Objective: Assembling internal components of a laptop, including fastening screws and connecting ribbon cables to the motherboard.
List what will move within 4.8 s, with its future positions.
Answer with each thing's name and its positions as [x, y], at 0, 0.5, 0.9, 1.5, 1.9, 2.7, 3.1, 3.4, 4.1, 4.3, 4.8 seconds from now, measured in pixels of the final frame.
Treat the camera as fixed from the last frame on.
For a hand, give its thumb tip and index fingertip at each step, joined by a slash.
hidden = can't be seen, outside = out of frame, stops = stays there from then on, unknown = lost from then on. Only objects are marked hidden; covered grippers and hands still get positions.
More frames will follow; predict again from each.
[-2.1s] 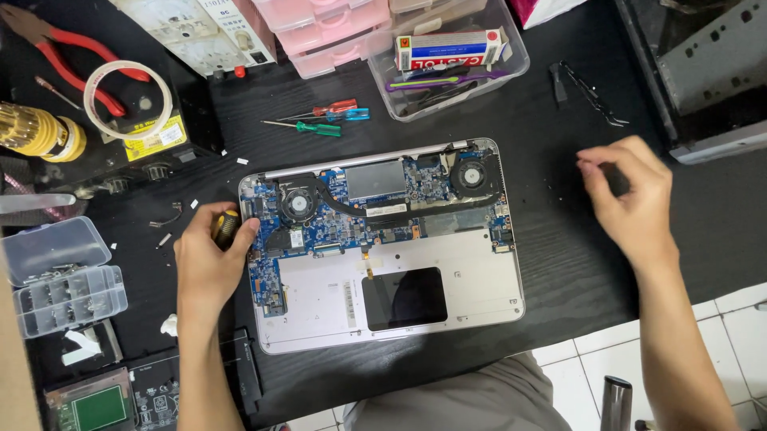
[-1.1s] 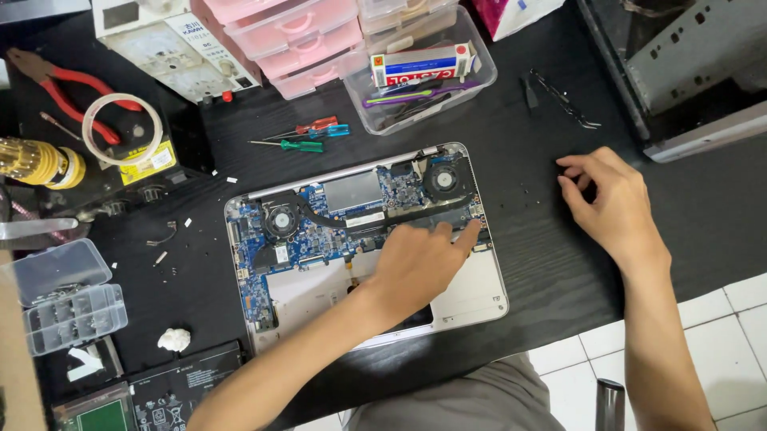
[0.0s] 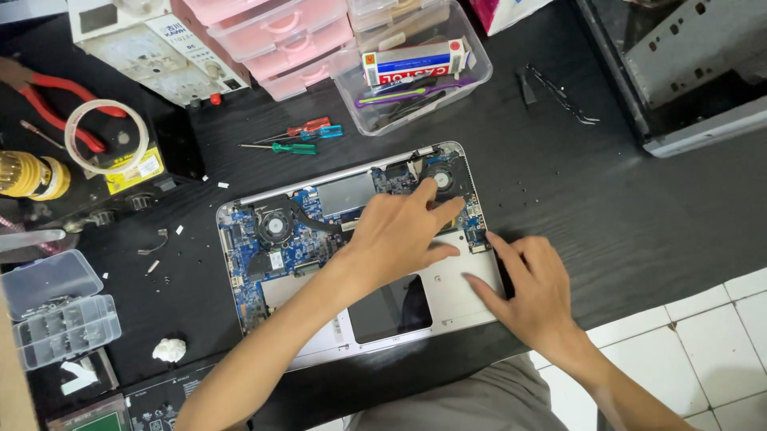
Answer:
open silver laptop: [361, 256] [361, 256] [361, 256] [361, 258] [361, 267] [360, 282] [360, 285] [361, 286] [368, 280] stops
yellow and black screwdriver: [453, 220] [452, 219] [441, 208] [396, 162] [391, 156] [353, 171] [349, 173] [350, 176] [356, 165] stops
left hand: [457, 251]/[459, 203] [455, 235]/[458, 204] [449, 234]/[449, 193] [408, 173]/[383, 171] [418, 192]/[375, 177] [415, 223]/[355, 184] [411, 227]/[352, 184] [412, 228]/[356, 175] [413, 221]/[366, 180] [412, 221]/[367, 180] [413, 220]/[361, 183]
right hand: [473, 273]/[487, 236] [483, 260]/[484, 243] [489, 263]/[501, 234] [502, 266]/[499, 240] [503, 267]/[497, 241] [519, 309]/[501, 266] [518, 311]/[502, 267] [517, 316]/[504, 273] stops

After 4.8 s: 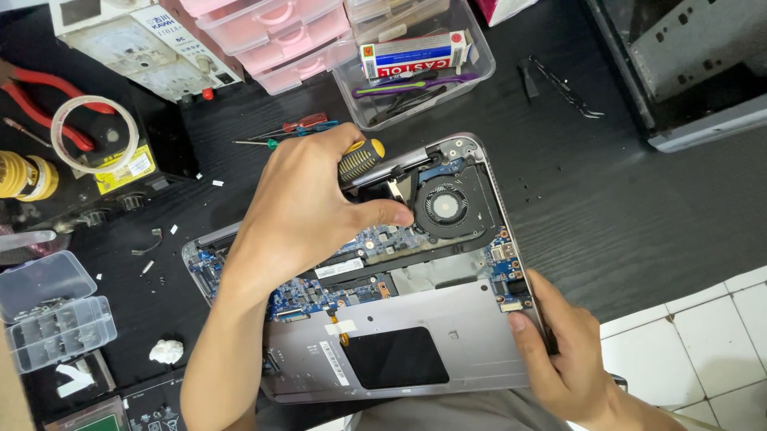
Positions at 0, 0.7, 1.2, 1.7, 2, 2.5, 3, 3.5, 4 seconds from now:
open silver laptop: [369, 281] [370, 264] stops
yellow and black screwdriver: [357, 162] [395, 149] [400, 154] [399, 151] [396, 154] [349, 175] [324, 180] [343, 240] [431, 340]
left hand: [415, 219]/[361, 181] [419, 196]/[386, 147] [416, 194]/[389, 150] [417, 191]/[388, 145] [415, 190]/[386, 147] [379, 184]/[365, 171] [356, 184]/[343, 171] [399, 234]/[395, 223] [451, 299]/[470, 302]
right hand: [518, 316]/[508, 272] [491, 251]/[493, 228] [487, 249]/[495, 226] [487, 248]/[495, 226] [494, 251]/[497, 227] [538, 208]/[538, 188] [512, 192]/[511, 197] [515, 256]/[515, 269] [479, 290]/[491, 314]

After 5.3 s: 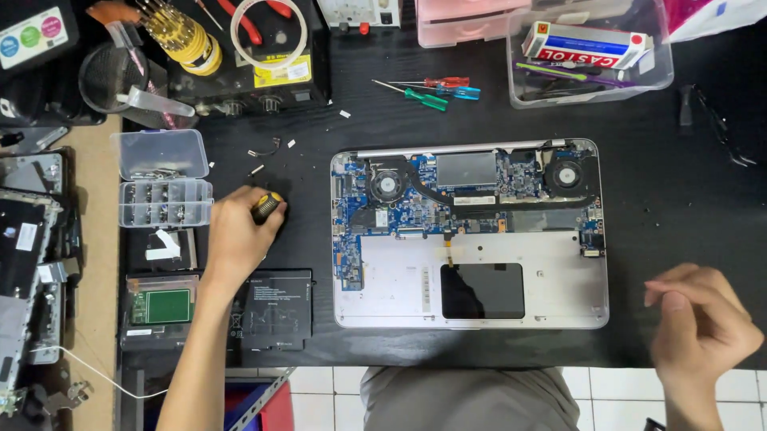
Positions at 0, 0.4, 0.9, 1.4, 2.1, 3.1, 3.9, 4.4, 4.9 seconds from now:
yellow and black screwdriver: [266, 206] [267, 200] [289, 179] [366, 243] [444, 324] [428, 274] [433, 285] [435, 272] [440, 275]
tiny black screw: hidden hidden hidden hidden hidden [504, 277] [505, 277] [504, 265] [514, 263]
left hand: [282, 206]/[277, 207] [279, 205]/[287, 198] [295, 184]/[286, 183] [410, 240]/[405, 245] [483, 282]/[488, 280] [456, 298]/[470, 243] [468, 307]/[439, 261] [472, 295]/[442, 248] [472, 297]/[448, 251]
right hand: [671, 283]/[651, 285] [632, 291]/[616, 291] [631, 296]/[614, 296] [514, 299]/[490, 292] [495, 285]/[474, 281] [513, 276]/[497, 278] [514, 273]/[502, 274] [515, 271]/[500, 262] [506, 267]/[497, 256]

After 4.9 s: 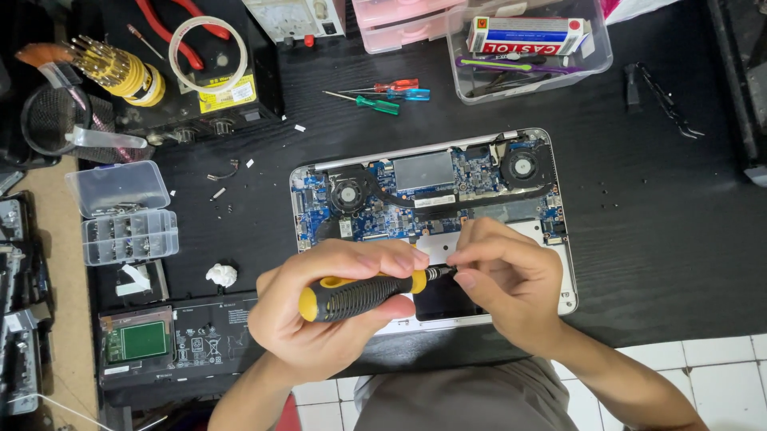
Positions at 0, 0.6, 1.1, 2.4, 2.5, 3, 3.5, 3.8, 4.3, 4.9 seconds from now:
yellow and black screwdriver: [369, 293] [385, 205] [525, 138] [542, 148] [545, 150] [547, 151] [554, 174] [553, 176] [559, 182] [567, 195]
tiny black screw: [454, 268] [526, 219] [569, 190] hidden hidden hidden hidden hidden hidden hidden
left hand: [405, 312]/[374, 269] [417, 221]/[386, 187] [536, 152]/[530, 129] [564, 161]/[538, 139] [567, 162]/[541, 140] [570, 163]/[547, 143] [571, 190]/[556, 168] [572, 194]/[558, 170] [573, 197]/[564, 176] [576, 209]/[573, 187]
right hand: [457, 270]/[447, 260] [636, 185]/[625, 178] [613, 235]/[608, 232] [587, 232]/[582, 224] stops

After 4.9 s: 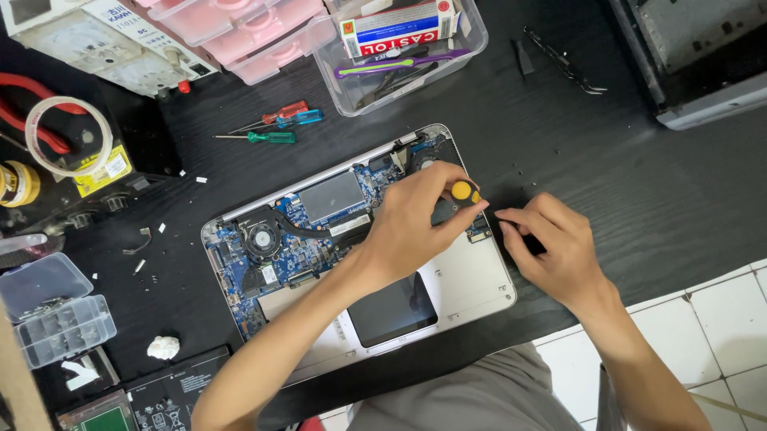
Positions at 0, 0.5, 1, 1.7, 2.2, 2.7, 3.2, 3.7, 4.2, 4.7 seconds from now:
yellow and black screwdriver: [465, 194] [476, 193] [486, 194] [497, 197] [492, 192] [493, 186] [501, 190] [492, 188] [492, 185] [503, 192]
left hand: [477, 206]/[468, 185] [487, 210]/[479, 191] [488, 207]/[496, 193] [494, 206]/[492, 203] [503, 213]/[488, 190] [508, 215]/[493, 183] [515, 219]/[501, 183] [501, 203]/[483, 191] [504, 202]/[477, 195] [501, 205]/[491, 199]
right hand: [502, 221]/[499, 216] [527, 205]/[520, 193] [493, 186]/[479, 183] [494, 193]/[487, 192] [480, 200]/[491, 180] [474, 202]/[483, 178] [474, 211]/[489, 182] [470, 213]/[482, 177] [477, 191]/[495, 173] [477, 220]/[500, 178]

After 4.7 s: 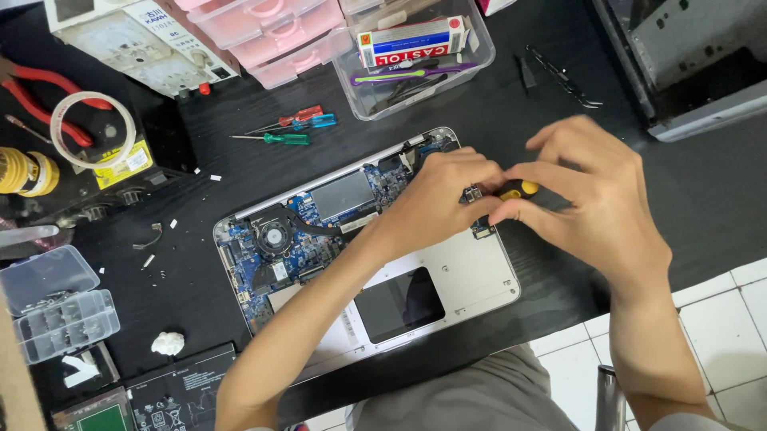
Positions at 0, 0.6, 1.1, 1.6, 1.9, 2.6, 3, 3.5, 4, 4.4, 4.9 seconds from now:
yellow and black screwdriver: [512, 190] [504, 186] [501, 187] [503, 188] [501, 190] [504, 188] [505, 186] [501, 191] [497, 188] [497, 201] [498, 201]
left hand: [508, 204]/[499, 199] [505, 202]/[489, 203] [499, 204]/[479, 204] [499, 203]/[496, 202] [506, 206]/[490, 203] [516, 214]/[490, 192] [501, 202]/[508, 194] [505, 203]/[511, 201] [500, 205]/[498, 199] [513, 216]/[495, 207] [515, 217]/[488, 202]
right hand: [489, 215]/[510, 176] [507, 184]/[493, 168] [517, 176]/[494, 171] [502, 183]/[496, 183] [491, 211]/[489, 153] [495, 187]/[496, 181] [513, 174]/[503, 179] [493, 198]/[498, 183] [505, 169]/[494, 182] [492, 195]/[494, 194] [488, 204]/[495, 196]

